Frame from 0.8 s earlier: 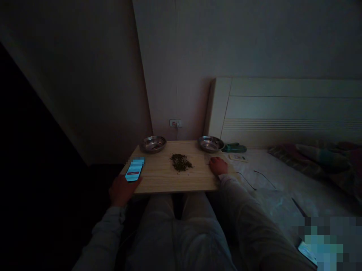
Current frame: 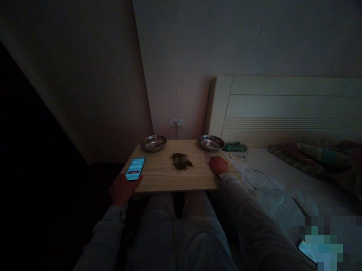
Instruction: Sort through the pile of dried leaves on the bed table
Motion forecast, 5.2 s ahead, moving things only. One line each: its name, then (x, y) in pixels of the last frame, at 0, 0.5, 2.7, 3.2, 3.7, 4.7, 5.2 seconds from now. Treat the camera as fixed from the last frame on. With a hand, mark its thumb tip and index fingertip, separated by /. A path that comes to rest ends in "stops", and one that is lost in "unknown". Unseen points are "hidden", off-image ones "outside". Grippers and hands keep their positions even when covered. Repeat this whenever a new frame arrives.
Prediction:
steel bowl: (211, 143) (211, 143) (213, 144) (198, 143) (157, 179) (159, 189) (158, 207)
clear plastic scraper: (209, 160) (209, 160) (209, 160) (209, 160) (209, 160) (215, 161) (224, 159)
left hand: (140, 176)/(128, 177) (140, 176)/(127, 177) (141, 175)/(129, 177) (139, 176)/(128, 169) unknown
right hand: (211, 160)/(210, 160) (211, 160)/(210, 160) (216, 151)/(217, 151) (208, 159)/(210, 159) (189, 194)/(184, 186) (215, 162)/(216, 165) (221, 162)/(226, 160)

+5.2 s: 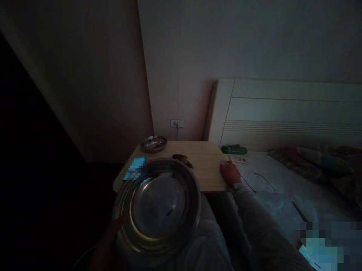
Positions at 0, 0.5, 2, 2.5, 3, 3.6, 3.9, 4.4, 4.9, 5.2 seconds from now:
steel bowl: (158, 209) (168, 237) (178, 212) (178, 211) (177, 210) (177, 209) (177, 208) (179, 211) stops
clear plastic scraper: (225, 161) (226, 163) (193, 169) (197, 169) (195, 170) (193, 172) stops
left hand: (134, 219)/(136, 200) (144, 230)/(153, 220) (164, 215)/(164, 212) (164, 214)/(162, 212) (164, 215)/(163, 211) (164, 214)/(164, 210) (163, 213)/(164, 208) (164, 213)/(163, 213) unknown
right hand: (221, 165)/(226, 163) (224, 165)/(227, 159) (198, 168)/(198, 165) (201, 169)/(202, 166) (200, 171)/(200, 167) (200, 171)/(198, 168) stops

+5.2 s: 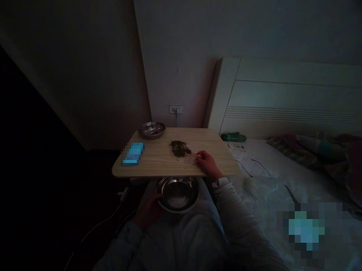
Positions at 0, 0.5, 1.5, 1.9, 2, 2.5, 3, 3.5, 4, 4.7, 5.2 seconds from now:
clear plastic scraper: (191, 159) (191, 159) (191, 159) (190, 159) (189, 160) (186, 166) (185, 152) (182, 153) (182, 157) (179, 162) (178, 166)
right hand: (197, 159)/(196, 156) (197, 159)/(196, 156) (197, 159)/(196, 156) (196, 161)/(195, 157) (196, 162)/(195, 158) (193, 168)/(191, 163) (189, 156)/(190, 152) (189, 156)/(188, 153) (188, 158)/(187, 154) (186, 164)/(183, 159) (185, 168)/(182, 163)

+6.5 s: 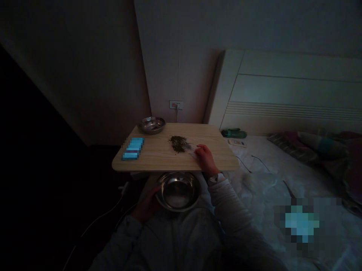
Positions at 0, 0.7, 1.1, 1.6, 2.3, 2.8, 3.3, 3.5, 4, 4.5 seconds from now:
clear plastic scraper: (190, 149) (187, 142) (186, 144) (184, 146) (181, 147) (180, 148) (180, 149) (180, 149) (178, 150) (178, 154)
right hand: (196, 149)/(197, 147) (191, 144)/(191, 142) (190, 146)/(189, 144) (187, 147)/(187, 145) (185, 148)/(185, 146) (185, 149)/(184, 147) (184, 150)/(183, 147) (184, 150)/(183, 147) (183, 152)/(181, 149) (183, 154)/(181, 152)

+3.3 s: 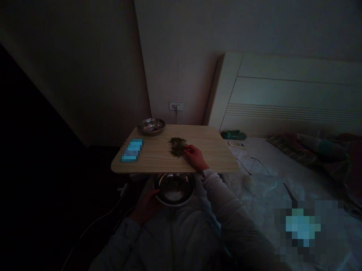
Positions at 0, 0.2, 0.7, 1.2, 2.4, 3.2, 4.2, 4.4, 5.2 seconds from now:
clear plastic scraper: (180, 151) (179, 151) (178, 152) (177, 155) (176, 165) (186, 147) (191, 145) (189, 144) (183, 149)
right hand: (183, 152)/(182, 149) (183, 151)/(183, 149) (183, 154)/(181, 151) (183, 156)/(181, 153) (183, 165)/(180, 162) (191, 151)/(191, 147) (195, 147)/(195, 143) (193, 148)/(192, 143) (189, 150)/(186, 146)

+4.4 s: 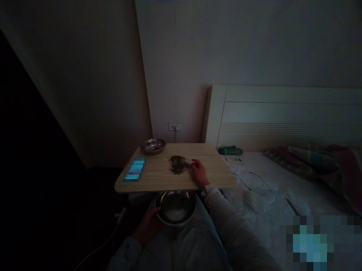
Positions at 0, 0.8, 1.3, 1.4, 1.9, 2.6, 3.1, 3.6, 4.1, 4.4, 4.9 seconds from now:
clear plastic scraper: (188, 162) (182, 166) (181, 168) (180, 168) (181, 168) (181, 169) (180, 170) (179, 169) (178, 170) stops
right hand: (192, 165)/(191, 161) (188, 168)/(185, 164) (186, 169)/(183, 166) (186, 170)/(183, 166) (187, 170)/(184, 166) (186, 171)/(184, 168) (186, 172)/(184, 169) (183, 170)/(181, 168) (183, 171)/(180, 169) stops

